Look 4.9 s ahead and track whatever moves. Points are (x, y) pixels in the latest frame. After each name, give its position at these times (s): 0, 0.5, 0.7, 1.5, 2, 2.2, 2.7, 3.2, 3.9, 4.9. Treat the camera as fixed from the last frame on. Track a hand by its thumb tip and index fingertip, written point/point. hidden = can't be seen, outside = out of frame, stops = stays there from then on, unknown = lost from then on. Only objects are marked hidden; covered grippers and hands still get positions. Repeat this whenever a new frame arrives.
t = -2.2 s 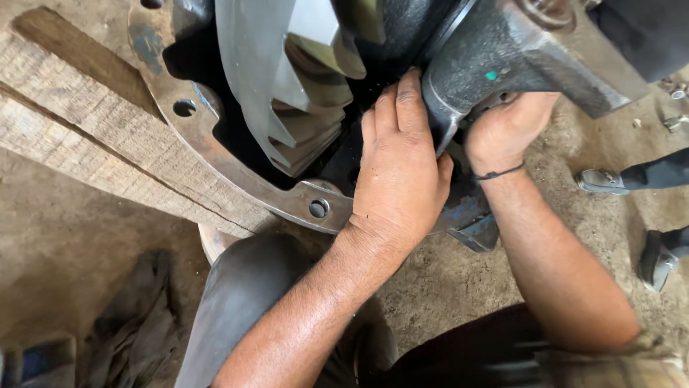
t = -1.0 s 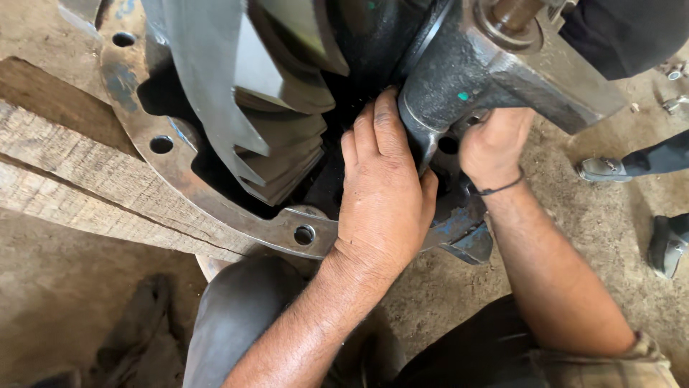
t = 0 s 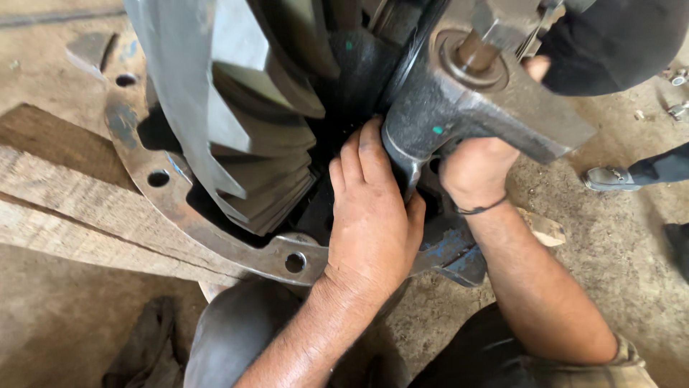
notched threaded adjuster ring: (535, 38) (533, 41) (534, 39) (521, 42) (518, 44) (515, 46) (518, 46) (513, 46) (511, 52) (533, 47)
cast metal bearing cap with two bolts: (490, 59) (490, 59) (490, 59) (490, 59) (490, 59) (490, 59) (490, 59) (490, 59) (490, 59) (518, 0)
left hand: (413, 199)/(369, 117) (416, 197)/(368, 120) (412, 195)/(368, 119) (410, 196)/(366, 115) (409, 197)/(366, 117) (407, 197)/(367, 117) (403, 200)/(361, 120) (406, 197)/(367, 118) (418, 185)/(366, 111) (497, 102)/(398, 33)
right hand: (511, 82)/(492, 55) (463, 118)/(462, 95) (456, 129)/(456, 101) (465, 115)/(453, 91) (453, 133)/(452, 110) (450, 137)/(454, 113) (600, 36)/(476, 37) (564, 10)/(503, 3) (623, 27)/(525, 75) outside

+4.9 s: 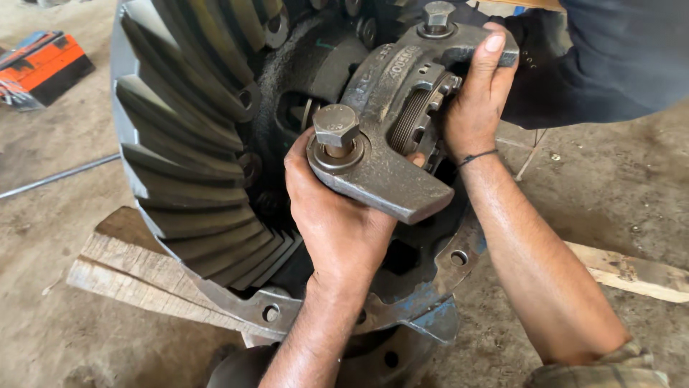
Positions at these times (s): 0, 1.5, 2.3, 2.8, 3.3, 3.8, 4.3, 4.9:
notched threaded adjuster ring: (424, 125) (424, 125) (427, 111) (429, 118) (426, 118) (430, 120) (428, 122) (427, 126)
cast metal bearing cap with two bolts: (396, 92) (376, 103) (378, 104) (375, 112) (375, 119) (370, 132) (376, 135) (369, 149)
left hand: (419, 167)/(317, 130) (402, 167)/(321, 124) (413, 173)/(323, 120) (412, 171)/(319, 125) (414, 173)/(319, 118) (415, 174)/(317, 123) (465, 218)/(295, 112) (458, 216)/(305, 119)
right hand: (498, 48)/(481, 29) (534, 48)/(529, 62) (421, 133)/(399, 132) (420, 150)/(407, 140) (417, 168)/(408, 152) (413, 186)/(415, 183) (398, 198)/(389, 165) (404, 196)/(392, 163)

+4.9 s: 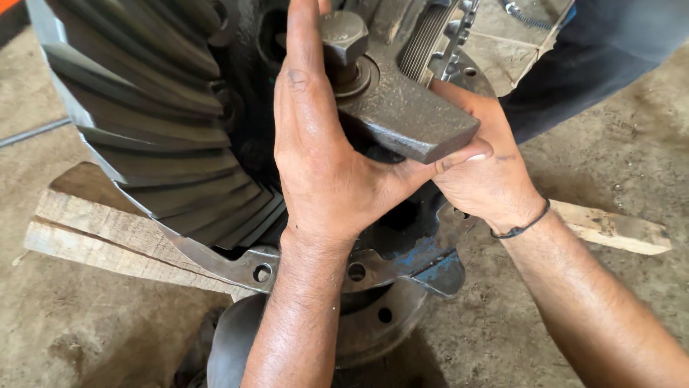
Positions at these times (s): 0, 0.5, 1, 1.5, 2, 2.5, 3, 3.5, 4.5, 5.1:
notched threaded adjuster ring: (439, 54) (437, 47) hidden hidden hidden (448, 39) (473, 33) (492, 39) (423, 135) (402, 148)
cast metal bearing cap with two bolts: (388, 48) (393, 66) (411, 94) (410, 84) (421, 83) (418, 71) (417, 72) (429, 84) (420, 101) (416, 110)
left hand: (474, 156)/(299, 22) (464, 152)/(297, 28) (404, 163)/(339, 61) (403, 141)/(314, 77) (420, 146)/(324, 91) (416, 149)/(325, 92) (410, 162)/(327, 92) (409, 161)/(323, 88) (401, 164)/(317, 92) (406, 168)/(319, 97)
right hand: (410, 139)/(397, 102) (403, 139)/(410, 116) (462, 86)/(445, 88) (533, 102)/(481, 77) (584, 123)/(504, 78) (536, 49)/outside (416, 141)/outside (440, 140)/(522, 9) (401, 154)/(417, 88) (408, 143)/(418, 90)

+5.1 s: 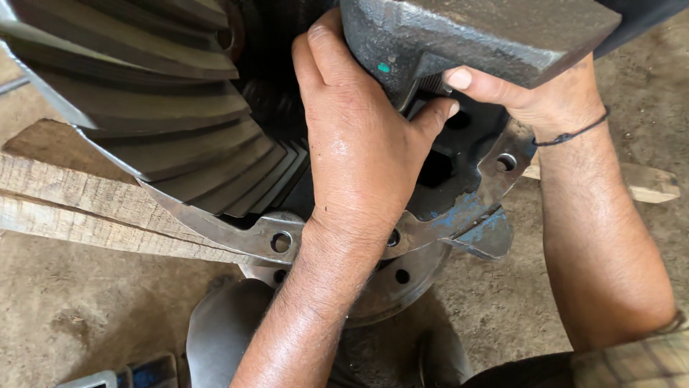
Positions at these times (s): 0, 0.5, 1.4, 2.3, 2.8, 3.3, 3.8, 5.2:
notched threaded adjuster ring: (439, 84) outside outside (415, 53) (402, 21) (383, 15) outside (392, 26)
cast metal bearing cap with two bolts: (468, 27) (449, 14) outside outside outside stops
left hand: (449, 106)/(347, 9) (453, 107)/(345, 23) (434, 111)/(352, 29) (390, 205)/(351, 205) (415, 81)/(395, 169) (366, 64)/(362, 116) (394, 60)/(396, 99) (366, 90)/(359, 131)
right hand: (453, 75)/(466, 3) (468, 30)/outside outside (438, 6)/(472, 14) outside outside/(416, 7) outside/(435, 15) outside/(424, 16)

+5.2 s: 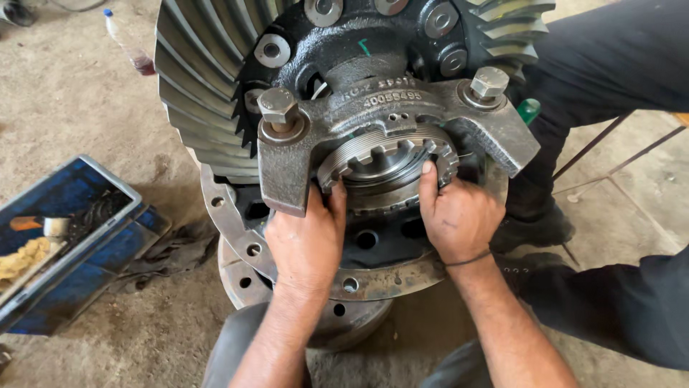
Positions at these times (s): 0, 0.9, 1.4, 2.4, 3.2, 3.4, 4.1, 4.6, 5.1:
notched threaded adjuster ring: (388, 170) (395, 165) (396, 163) (393, 167) (386, 170) (384, 171) (384, 171) (381, 169) (351, 175)
cast metal bearing cap with two bolts: (390, 105) (390, 105) (390, 105) (390, 105) (390, 105) (391, 105) (392, 105) (386, 104) (362, 103)
left hand: (336, 187)/(318, 205) (350, 195)/(342, 225) (351, 196)/(342, 223) (345, 179)/(322, 192) (340, 209)/(245, 144) (357, 181)/(284, 110) (352, 181)/(292, 119) (348, 186)/(299, 124) (326, 184)/(298, 137)
right hand: (425, 163)/(437, 183) (440, 155)/(464, 180) (441, 154)/(465, 183) (424, 167)/(443, 198) (621, 196)/(555, 184) (637, 158)/(580, 140) (668, 159)/(599, 138) (640, 225)/(586, 196) (410, 174)/(399, 171)

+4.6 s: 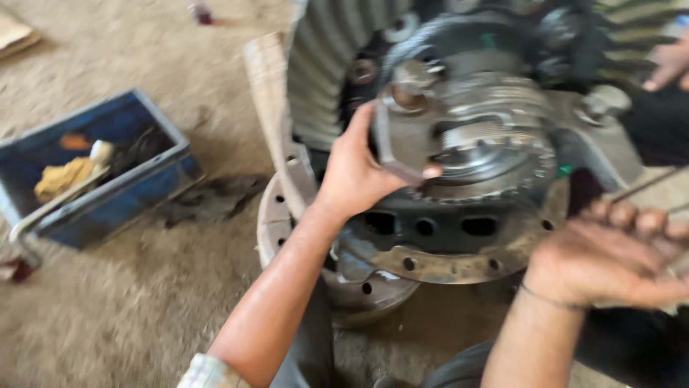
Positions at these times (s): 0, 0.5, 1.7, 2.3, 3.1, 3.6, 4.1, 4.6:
notched threaded adjuster ring: (484, 164) (459, 163) (459, 163) (467, 160) (476, 166) (483, 169) (482, 167) (479, 165)
cast metal bearing cap with two bolts: (497, 103) (484, 97) (504, 106) (516, 109) (508, 111) (506, 103) stops
left hand: (430, 174)/(391, 105) (405, 168)/(389, 117) (435, 168)/(424, 117) (429, 181)/(421, 124) (422, 176)/(415, 123) (442, 185)/(399, 192) (424, 165)/(398, 188) (426, 161)/(394, 178)
right hand: outside/(651, 234) (496, 175)/(476, 171) (511, 191)/(622, 171) (454, 182)/(604, 158) (520, 188)/(604, 181) (499, 173)/(503, 202) (498, 169)/(507, 191) (488, 173)/(494, 201)

